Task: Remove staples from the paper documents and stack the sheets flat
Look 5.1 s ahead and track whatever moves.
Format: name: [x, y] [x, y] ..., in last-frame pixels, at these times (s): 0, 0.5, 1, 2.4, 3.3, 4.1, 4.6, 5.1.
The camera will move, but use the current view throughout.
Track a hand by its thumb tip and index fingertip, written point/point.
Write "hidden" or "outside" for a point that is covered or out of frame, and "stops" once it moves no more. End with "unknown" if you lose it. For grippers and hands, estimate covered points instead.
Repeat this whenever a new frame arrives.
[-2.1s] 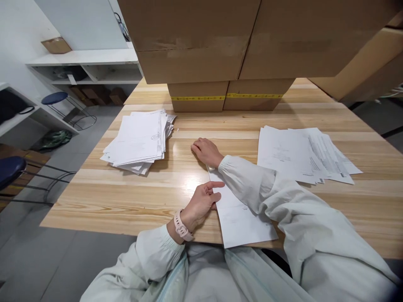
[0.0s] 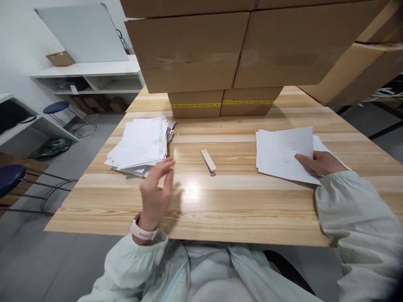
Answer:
white sheets with oval stamp: [141, 141] [141, 141] [143, 137] [168, 181] [192, 195] [206, 206] [207, 210] [214, 178]
left hand: [172, 172]/[175, 163] [158, 161]/[153, 150] [142, 153]/[145, 154] [180, 219]/[189, 209] [150, 199]/[138, 183] [169, 189]/[174, 182] [181, 198]/[189, 203] [180, 199]/[183, 198]
right hand: [296, 154]/[307, 163] [193, 178]/[185, 177] [161, 151]/[159, 151] [182, 201]/[178, 192] [211, 199]/[205, 194] [233, 179]/[234, 180] [223, 185]/[225, 189] [225, 202]/[220, 194]

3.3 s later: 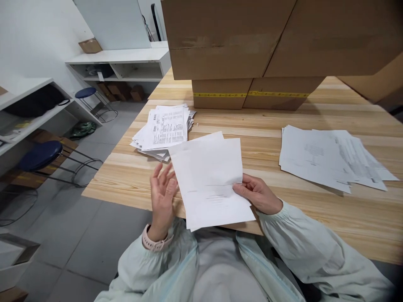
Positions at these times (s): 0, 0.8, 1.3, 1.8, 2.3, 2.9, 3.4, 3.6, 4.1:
white sheets with oval stamp: [211, 182] [225, 193] [227, 197] [240, 167] [248, 189] [238, 183] [242, 174] [247, 173] [261, 208]
left hand: [173, 179]/[162, 164] [192, 172]/[195, 167] [203, 182]/[208, 189] [207, 180]/[207, 181] [220, 183]/[226, 180] [224, 179]/[226, 178] [222, 173]/[219, 179] [217, 174]/[222, 178] [237, 197]/[229, 173]
right hand: [233, 187]/[225, 182] [257, 171]/[257, 173] [245, 176]/[245, 180] [247, 192]/[243, 184] [253, 186]/[244, 180] [243, 184]/[245, 179] [244, 182]/[244, 178] [259, 186]/[254, 186] [261, 176]/[258, 168]

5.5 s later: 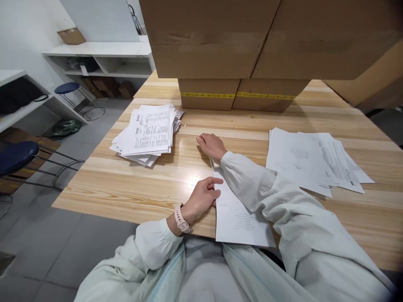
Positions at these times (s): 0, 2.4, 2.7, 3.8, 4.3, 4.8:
white sheets with oval stamp: [241, 214] [301, 160] [295, 161] stops
left hand: [222, 193]/[224, 184] [154, 147]/[156, 141] [160, 151]/[155, 139] [155, 147]/[154, 142] [150, 144]/[152, 146] [143, 146]/[150, 146]
right hand: [199, 138]/[199, 143] [305, 159]/[322, 165] unknown

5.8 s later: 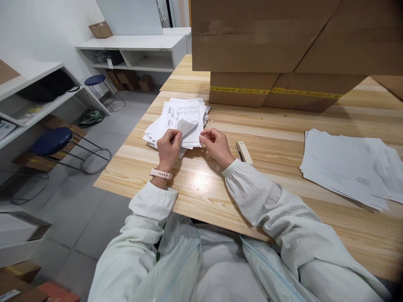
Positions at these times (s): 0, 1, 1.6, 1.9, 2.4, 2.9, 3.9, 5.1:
document with dense printed tables: [185, 120] [292, 183] [284, 180] [286, 179] [281, 179] [285, 219] [272, 202] [272, 214]
left hand: [179, 134]/[181, 136] [245, 191]/[242, 169] [253, 176]/[254, 171] [252, 175]/[252, 170] [248, 183]/[247, 175] [261, 208]/[242, 175] [252, 192]/[255, 189] [251, 191]/[251, 187]
right hand: [199, 137]/[200, 137] [302, 188]/[304, 179] [291, 185]/[295, 180] [287, 182]/[293, 176] [286, 181]/[288, 173] [303, 188]/[299, 176] [292, 169]/[291, 156] [231, 138]/[228, 142]

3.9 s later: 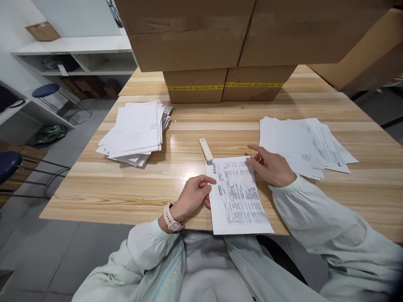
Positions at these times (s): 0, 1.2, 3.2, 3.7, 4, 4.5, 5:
document with dense printed tables: [237, 193] [238, 209] [290, 148] stops
left hand: [213, 188]/[217, 185] [212, 188]/[212, 183] [155, 153]/[153, 142] [150, 149]/[146, 137] [148, 145]/[146, 138] [140, 141]/[142, 141] [145, 141]/[144, 141]
right hand: [246, 159]/[246, 147] [191, 138]/[191, 142] unknown

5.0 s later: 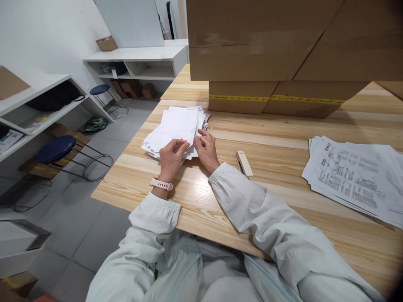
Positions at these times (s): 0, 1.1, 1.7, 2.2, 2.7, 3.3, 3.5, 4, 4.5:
white sheets with small stamp: [176, 128] [177, 127] [173, 125] [179, 128] [185, 130] [286, 153] [269, 180] [276, 202] [281, 200]
left hand: [188, 144]/[186, 143] [191, 147]/[186, 142] [161, 140]/[160, 141] [188, 146]/[185, 144] [182, 149]/[187, 144] [217, 203]/[199, 166] [241, 208]/[239, 205] [255, 201]/[254, 194] [254, 197]/[250, 196]
right hand: [194, 137]/[192, 143] [190, 144]/[189, 143] [196, 143]/[195, 150] [196, 141]/[193, 146] [212, 124]/[197, 139] [283, 195]/[277, 182] [279, 217]/[276, 207] [285, 209]/[288, 202] [277, 205]/[284, 196]

